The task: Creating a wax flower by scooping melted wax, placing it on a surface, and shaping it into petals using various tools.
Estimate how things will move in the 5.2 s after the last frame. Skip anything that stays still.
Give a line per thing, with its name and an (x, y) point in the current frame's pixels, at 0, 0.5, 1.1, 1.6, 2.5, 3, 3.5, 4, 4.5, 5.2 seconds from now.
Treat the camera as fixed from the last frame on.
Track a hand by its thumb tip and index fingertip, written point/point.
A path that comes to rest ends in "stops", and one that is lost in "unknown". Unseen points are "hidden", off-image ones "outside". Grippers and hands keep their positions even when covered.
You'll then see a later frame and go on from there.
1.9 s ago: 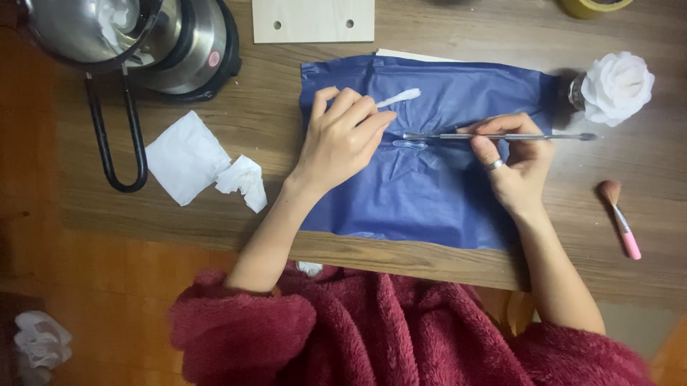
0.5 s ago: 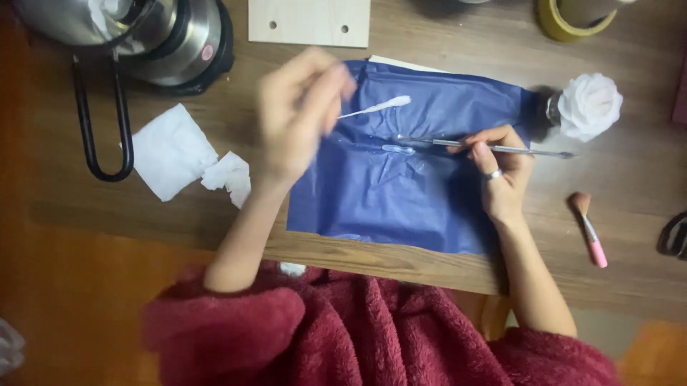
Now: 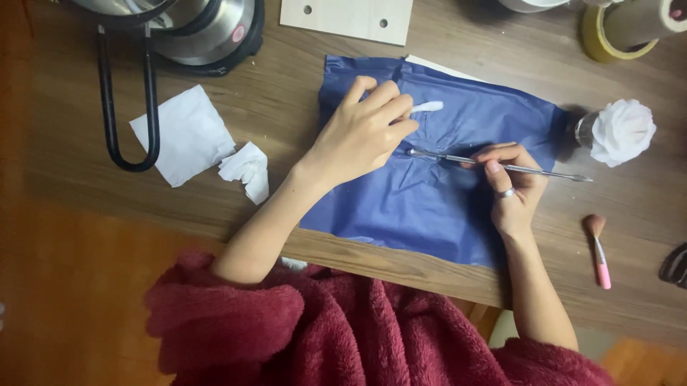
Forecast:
double-ended metal sculpting spatula: (499, 166) (495, 166) (497, 168) (494, 168) (500, 169) (504, 170) (510, 170) (515, 170) (519, 170) (522, 171)
left hand: (398, 114)/(394, 135) (398, 126)/(397, 144) stops
right hand: (487, 160)/(479, 160) (480, 160)/(473, 159) (482, 160)/(473, 161) (480, 160)/(474, 162) (483, 162)/(475, 163) (486, 162)/(479, 166) (491, 162)/(482, 165) (494, 164)/(487, 165) (499, 163)/(489, 164) (502, 164)/(493, 165)

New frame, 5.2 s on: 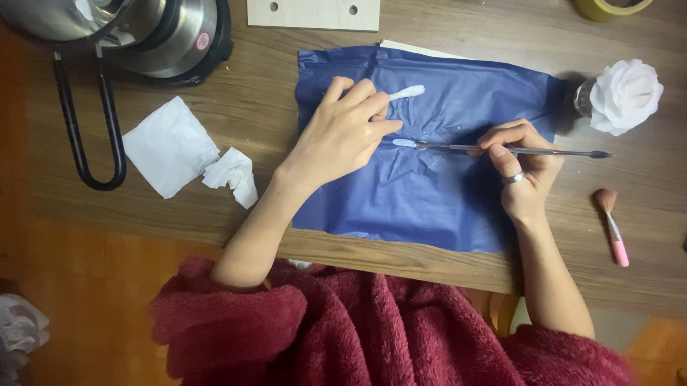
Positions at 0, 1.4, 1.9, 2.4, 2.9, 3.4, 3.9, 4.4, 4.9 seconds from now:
double-ended metal sculpting spatula: (513, 150) (523, 149) (525, 147) (528, 147) (528, 147) (529, 147) (548, 141) (549, 145) (520, 151)
left hand: (382, 119)/(385, 133) (381, 117)/(390, 132) (381, 117)/(388, 132) (378, 116)/(387, 133) (379, 117)/(388, 133) (380, 117)/(387, 133) (385, 119)/(384, 135) (414, 130)/(399, 129) (421, 141)/(428, 136)
right hand: (490, 145)/(483, 146) (508, 141)/(497, 145) (508, 141)/(498, 144) (511, 140)/(500, 144) (509, 142)/(497, 145) (510, 142)/(498, 145) (533, 135)/(526, 136) (563, 143)/(536, 146) (530, 151)/(503, 149)

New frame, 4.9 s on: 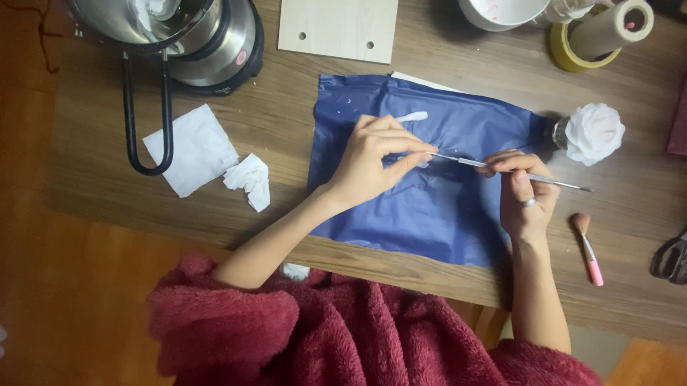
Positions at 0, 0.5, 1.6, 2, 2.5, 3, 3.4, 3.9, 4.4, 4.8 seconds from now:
double-ended metal sculpting spatula: (509, 172) (515, 177) (511, 168) (512, 175) (504, 179) (503, 181) (493, 188) (483, 197) stops
left hand: (427, 156)/(433, 151) (429, 164)/(433, 165) (394, 129)/(418, 135) (410, 154)/(409, 161) (419, 181)/(433, 146) (419, 188)/(441, 140) stops
right hand: (517, 172)/(494, 170) (533, 183)/(509, 179) (497, 169)/(479, 166) (478, 166)/(478, 171) (470, 172)/(471, 173) (470, 169)/(471, 178) (465, 176)/(464, 177) (459, 184)/(458, 182) (458, 186)/(456, 181) (453, 185)/(452, 182)

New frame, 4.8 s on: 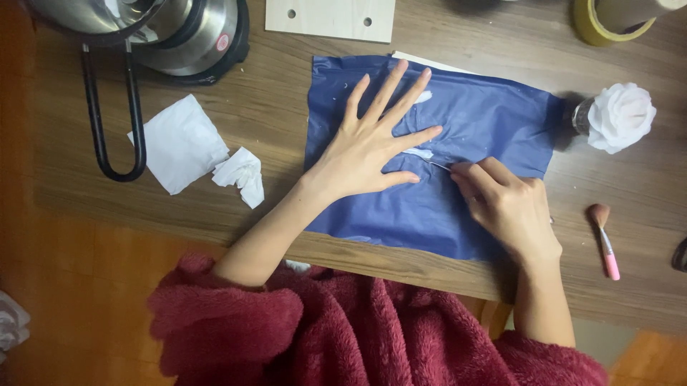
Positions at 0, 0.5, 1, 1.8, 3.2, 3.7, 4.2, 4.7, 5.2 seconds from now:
double-ended metal sculpting spatula: (485, 187) (477, 188) (467, 190) (460, 192) (468, 188) (478, 188) (487, 187) stops
left hand: (417, 180)/(445, 128) (415, 182)/(445, 129) (415, 181)/(443, 129) (414, 181)/(441, 129) (416, 180)/(437, 129) (415, 149)/(409, 143) stops
right hand: (458, 174)/(458, 171) (451, 175)/(449, 169) (444, 173)/(440, 171) (438, 173)/(432, 166) (447, 173)/(446, 167) (452, 174)/(454, 171) (464, 178)/(467, 175) (464, 176)/(468, 172) (464, 173)/(468, 169)

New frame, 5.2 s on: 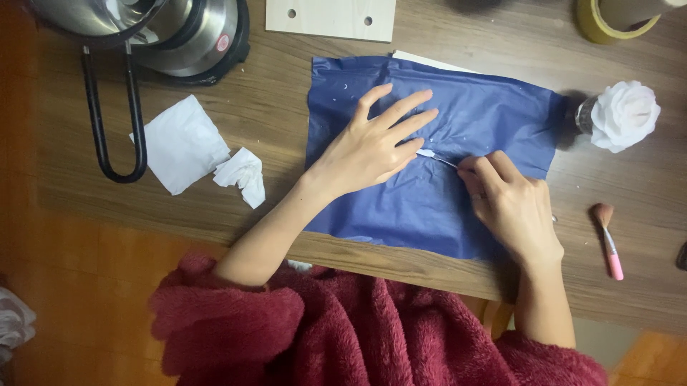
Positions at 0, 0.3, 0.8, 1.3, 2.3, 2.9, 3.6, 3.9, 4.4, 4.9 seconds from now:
double-ended metal sculpting spatula: (491, 184) (491, 185) (492, 184) (490, 184) (492, 155) (496, 155) stops
small white wax petal: (424, 152) (424, 152) (427, 150) (430, 147) (432, 149) (433, 152) (437, 150) (436, 147) (447, 154) (458, 173)
left hand: (419, 145)/(413, 144) (420, 144)/(416, 141) (420, 138)/(410, 145) (424, 141)/(418, 142) (432, 149)/(428, 144) (435, 156)/(430, 149) (438, 151)/(431, 149) (436, 147)/(432, 144) (443, 152)/(444, 150) (466, 176)/(477, 190)
right hand: (464, 172)/(468, 168) (465, 172)/(469, 168) (466, 172)/(471, 170) (462, 173)/(465, 169) (477, 143)/(479, 141) (483, 143)/(484, 143) (481, 142)/(487, 146) (483, 142)/(488, 142) (479, 151)/(483, 150) (467, 169)/(440, 170)

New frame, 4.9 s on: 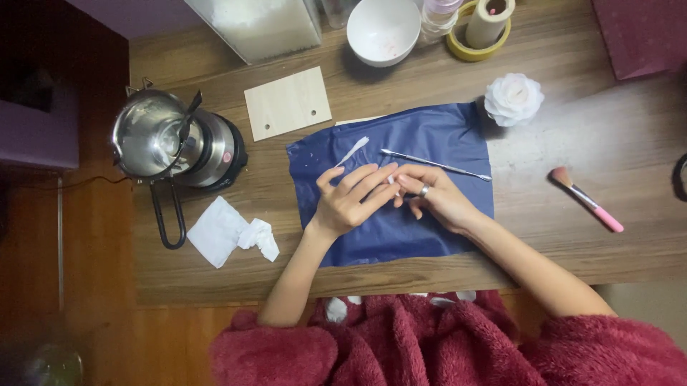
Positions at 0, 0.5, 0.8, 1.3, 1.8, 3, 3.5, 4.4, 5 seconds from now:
double-ended metal sculpting spatula: (436, 164) (436, 164) (436, 164) (436, 164) (436, 164) (433, 163) (465, 174) (407, 201) (400, 201)
small white wax petal: (392, 180) (398, 180) (400, 176) (402, 173) (399, 184) (367, 166) (357, 166) (355, 166) (361, 169)
left hand: (388, 178)/(400, 185) (383, 183)/(384, 176) (363, 161)/(358, 151) (359, 159)/(354, 149) (402, 194)/(405, 190) (370, 168)/(377, 167) (357, 161)/(369, 166) (355, 164)/(365, 153) (364, 175)/(370, 158)
right hand: (398, 176)/(385, 184) (398, 183)/(394, 180) (398, 182)/(397, 178) (399, 176)/(400, 176) (399, 186)/(397, 181) (418, 161)/(418, 155) (461, 185)/(469, 183) (398, 191)/(388, 184) (386, 195)/(384, 182)

